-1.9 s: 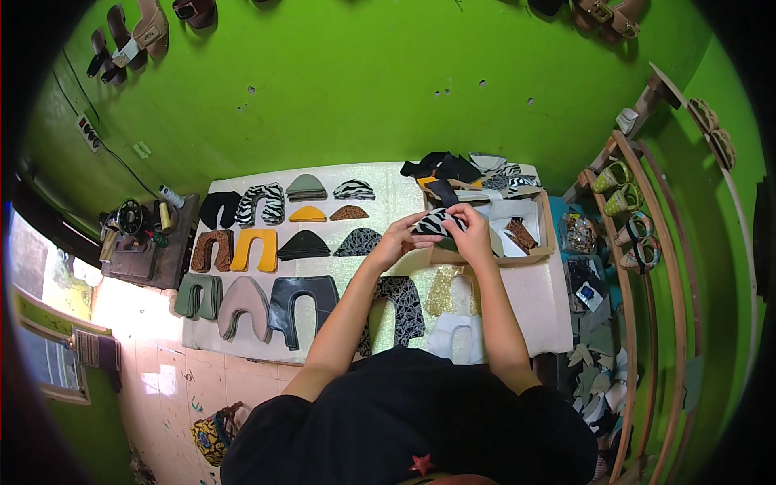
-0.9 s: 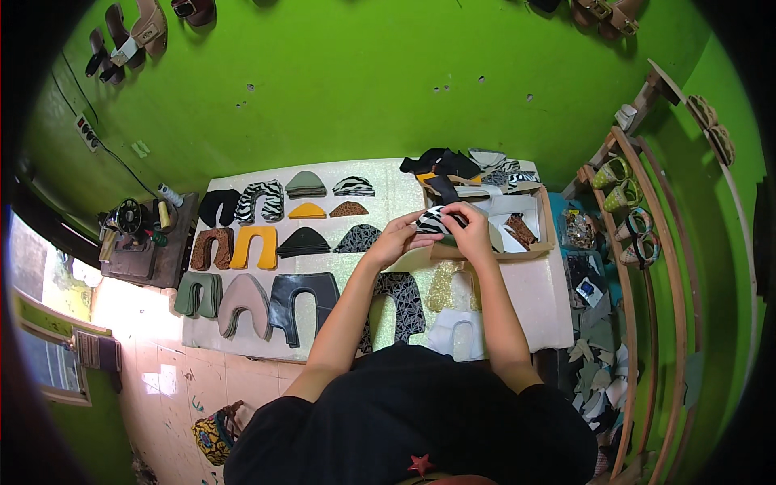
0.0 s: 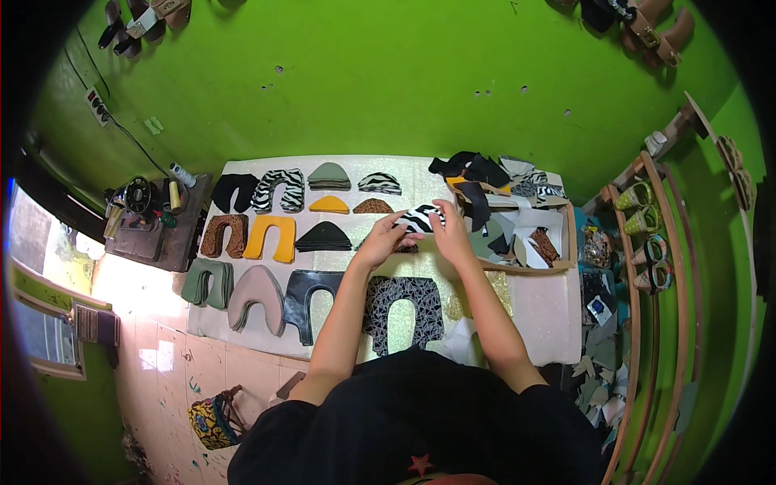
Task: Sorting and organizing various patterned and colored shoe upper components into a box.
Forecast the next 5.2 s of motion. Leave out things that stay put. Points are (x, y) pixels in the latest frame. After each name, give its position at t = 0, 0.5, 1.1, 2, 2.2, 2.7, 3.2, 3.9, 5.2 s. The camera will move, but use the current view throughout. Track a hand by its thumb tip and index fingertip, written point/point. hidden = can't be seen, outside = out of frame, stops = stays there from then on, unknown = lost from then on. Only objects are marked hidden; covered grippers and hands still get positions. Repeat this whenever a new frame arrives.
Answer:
zebra-print half-moon pieces: (420, 219) (380, 198) (379, 180) stops
leopard-print U-shaped upper: hidden hidden hidden (461, 197) (461, 203) (446, 202) (411, 215) (418, 230) (360, 243)
left hand: (407, 224)/(410, 211) (374, 212)/(372, 196) (362, 186)/(363, 182) (454, 197)/(447, 195) (465, 199)/(455, 200) (440, 177)/(442, 183) (408, 202)/(412, 202) (414, 216)/(421, 210) (340, 224)/(361, 221)
right hand: (432, 215)/(438, 198) (394, 209)/(395, 183) (388, 188)/(391, 175) (474, 200)/(478, 195) (466, 215)/(468, 211) (472, 170)/(475, 164) (479, 162)/(483, 159) (507, 168)/(500, 159) (368, 236)/(372, 230)

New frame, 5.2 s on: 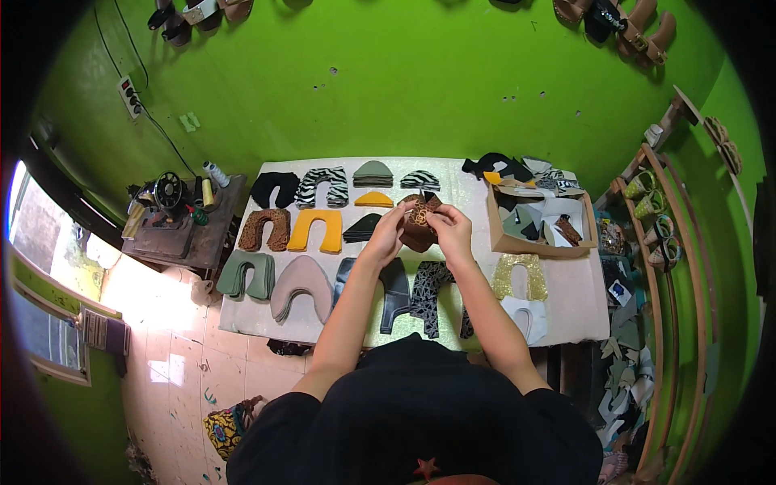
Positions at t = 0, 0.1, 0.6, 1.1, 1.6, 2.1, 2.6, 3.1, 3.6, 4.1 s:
leopard-print U-shaped upper: (420, 222) (412, 223) (395, 230) (385, 232) (375, 243) (367, 251) (361, 256) (336, 245) (293, 234) (270, 229)
left hand: (401, 205)/(418, 203) (393, 205)/(410, 205) (377, 205)/(398, 208) (381, 214)/(392, 211) (382, 233)/(387, 232) (375, 237)/(382, 244) (366, 232)/(371, 244) (319, 239)/(326, 218) (275, 231)/(281, 226) (253, 233)/(251, 226)
right hand: (428, 214)/(431, 209) (421, 220)/(423, 216) (401, 224)/(408, 222) (389, 226)/(395, 226) (408, 224)/(411, 216) (381, 233)/(382, 227) (375, 232)/(376, 229) (352, 227)/(353, 230) (312, 227)/(315, 223) (291, 225)/(291, 220)

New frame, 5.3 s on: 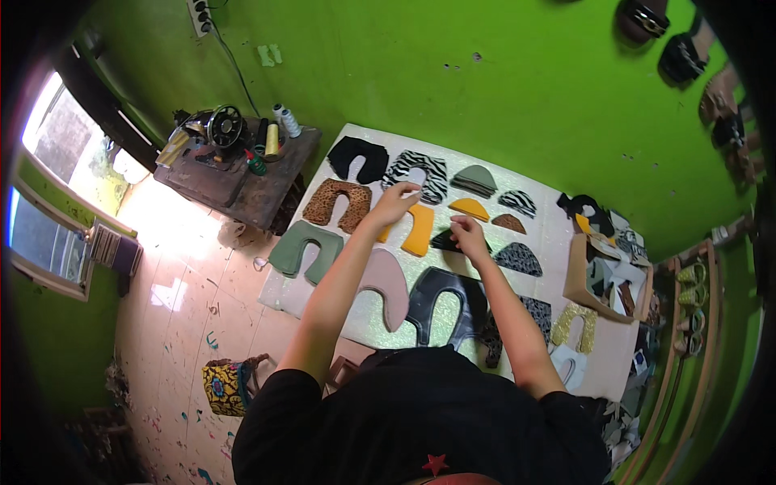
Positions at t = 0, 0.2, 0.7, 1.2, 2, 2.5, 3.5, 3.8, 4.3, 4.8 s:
left hand: (420, 197)/(418, 190) (471, 221)/(470, 213) (537, 266)/(536, 258) (571, 291)/(574, 281) (574, 317)/(585, 289) (575, 318)/(587, 290) (575, 321)/(585, 292) (587, 310)/(588, 295) (613, 263)/(616, 250) (613, 258)/(614, 231)
right hand: (451, 225)/(450, 221) (495, 249)/(494, 243) (543, 278)/(541, 272) (581, 289)/(580, 284) (627, 296)/(627, 295) (638, 285)/(639, 285) (625, 263)/(628, 266) (636, 243)/(643, 244) (634, 239)/(634, 235) (641, 233)/(641, 228)

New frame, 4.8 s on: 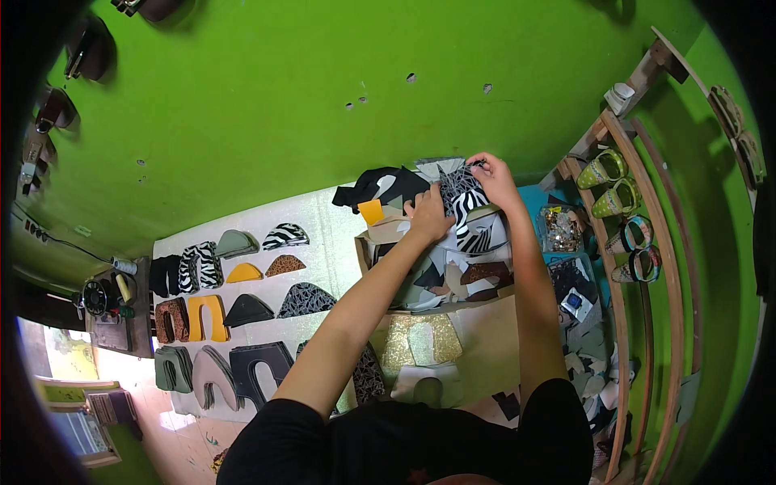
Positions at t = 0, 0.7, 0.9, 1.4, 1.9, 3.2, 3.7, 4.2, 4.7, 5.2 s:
black and grey patterned half-moon pieces: (458, 187) (480, 177) (457, 199) (398, 252) (376, 287) (310, 288) (322, 298) (304, 297) stops
left hand: (451, 221)/(436, 186) (422, 183)/(420, 167) (428, 214)/(413, 176) (403, 286)/(382, 238) (388, 323)/(359, 277) (290, 305)/(281, 299) (320, 296)/(305, 278) (426, 252)/(426, 225) (442, 264)/(435, 223) (441, 267)/(437, 225)
right hand: (472, 170)/(468, 163) (504, 161)/(506, 146) (477, 177)/(487, 153) (421, 229)/(412, 222) (381, 284)/(380, 257) (329, 290)/(338, 280) (336, 283)/(341, 271) (460, 217)/(466, 209) (478, 178)/(490, 166) (459, 182)/(480, 165)

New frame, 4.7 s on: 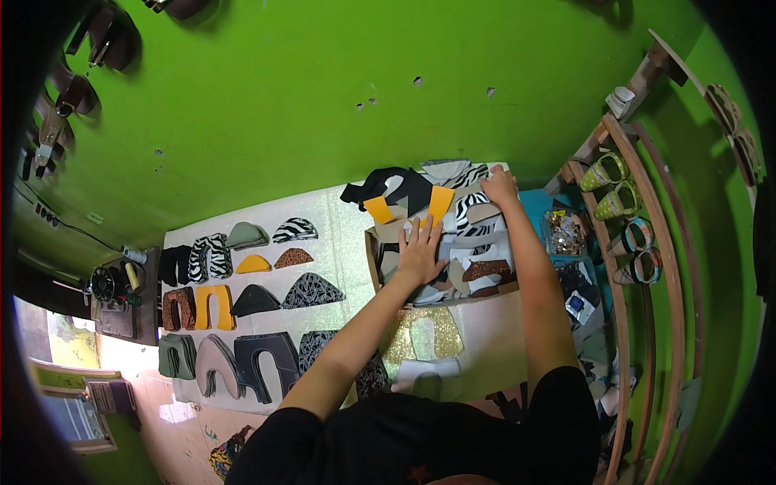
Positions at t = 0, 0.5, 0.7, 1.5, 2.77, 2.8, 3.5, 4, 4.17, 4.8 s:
zebra-print half-moon pieces: (473, 176) (463, 175) (460, 174) (448, 191) (397, 278) (396, 280) (388, 281) (381, 284) stops
left hand: (444, 261)/(438, 221) (444, 263)/(441, 222) (443, 263)/(440, 221) (433, 223)/(429, 207) (390, 275)/(390, 270) (389, 277)/(389, 273) (367, 287)/(361, 283) (380, 293)/(371, 279) (378, 292)/(369, 275) (373, 291)/(362, 276)
right hand: (482, 179)/(493, 168) (463, 183)/(484, 168) (465, 179)/(483, 158) (457, 192)/(459, 185) (405, 270)/(408, 255) (404, 271)/(407, 256) (425, 263)/(426, 253) (402, 273)/(404, 266) (401, 273)/(401, 266) (395, 275)/(393, 267)

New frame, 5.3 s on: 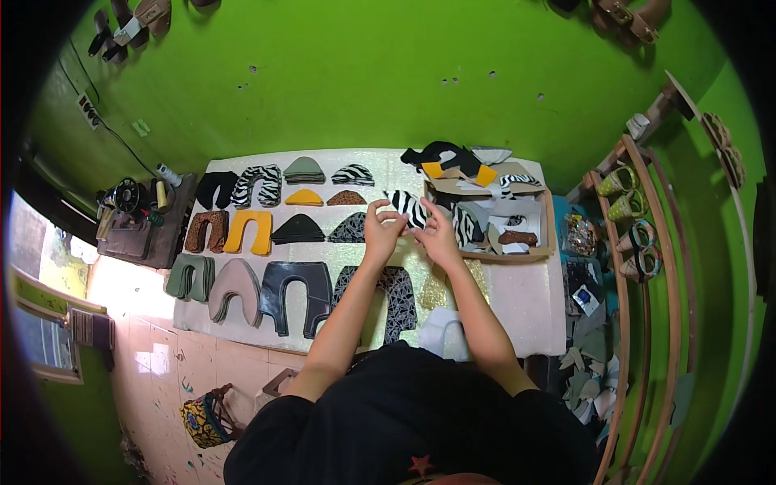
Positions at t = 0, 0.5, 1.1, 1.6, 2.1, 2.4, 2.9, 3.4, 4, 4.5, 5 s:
zebra-print half-moon pieces: (409, 207) (356, 172) (356, 175) (359, 178) (361, 176) (351, 173) stops
zebra-print half-moon pieces: (464, 226) (464, 226) (464, 226) (464, 226) (464, 226) (464, 226) (458, 222) (467, 219) (458, 211) (456, 209) (448, 208)
left hand: (406, 215)/(389, 203) (337, 183)/(336, 182) (342, 188)/(348, 166) (347, 182)/(354, 175) (347, 185)/(357, 162) (375, 178)/(383, 157) (442, 240)/(443, 211) (448, 223)/(450, 203) (448, 211)/(445, 208) (447, 213)/(442, 206) (442, 214)/(436, 207)
right hand: (411, 231)/(422, 200) (379, 177)/(379, 173) (367, 180)/(374, 172) (368, 191)/(369, 177) (367, 194)/(374, 173) (417, 184)/(424, 171) (455, 231)/(473, 218) (471, 217)/(477, 214) (469, 203)/(469, 197) (468, 198)/(466, 193) (460, 197)/(456, 192)

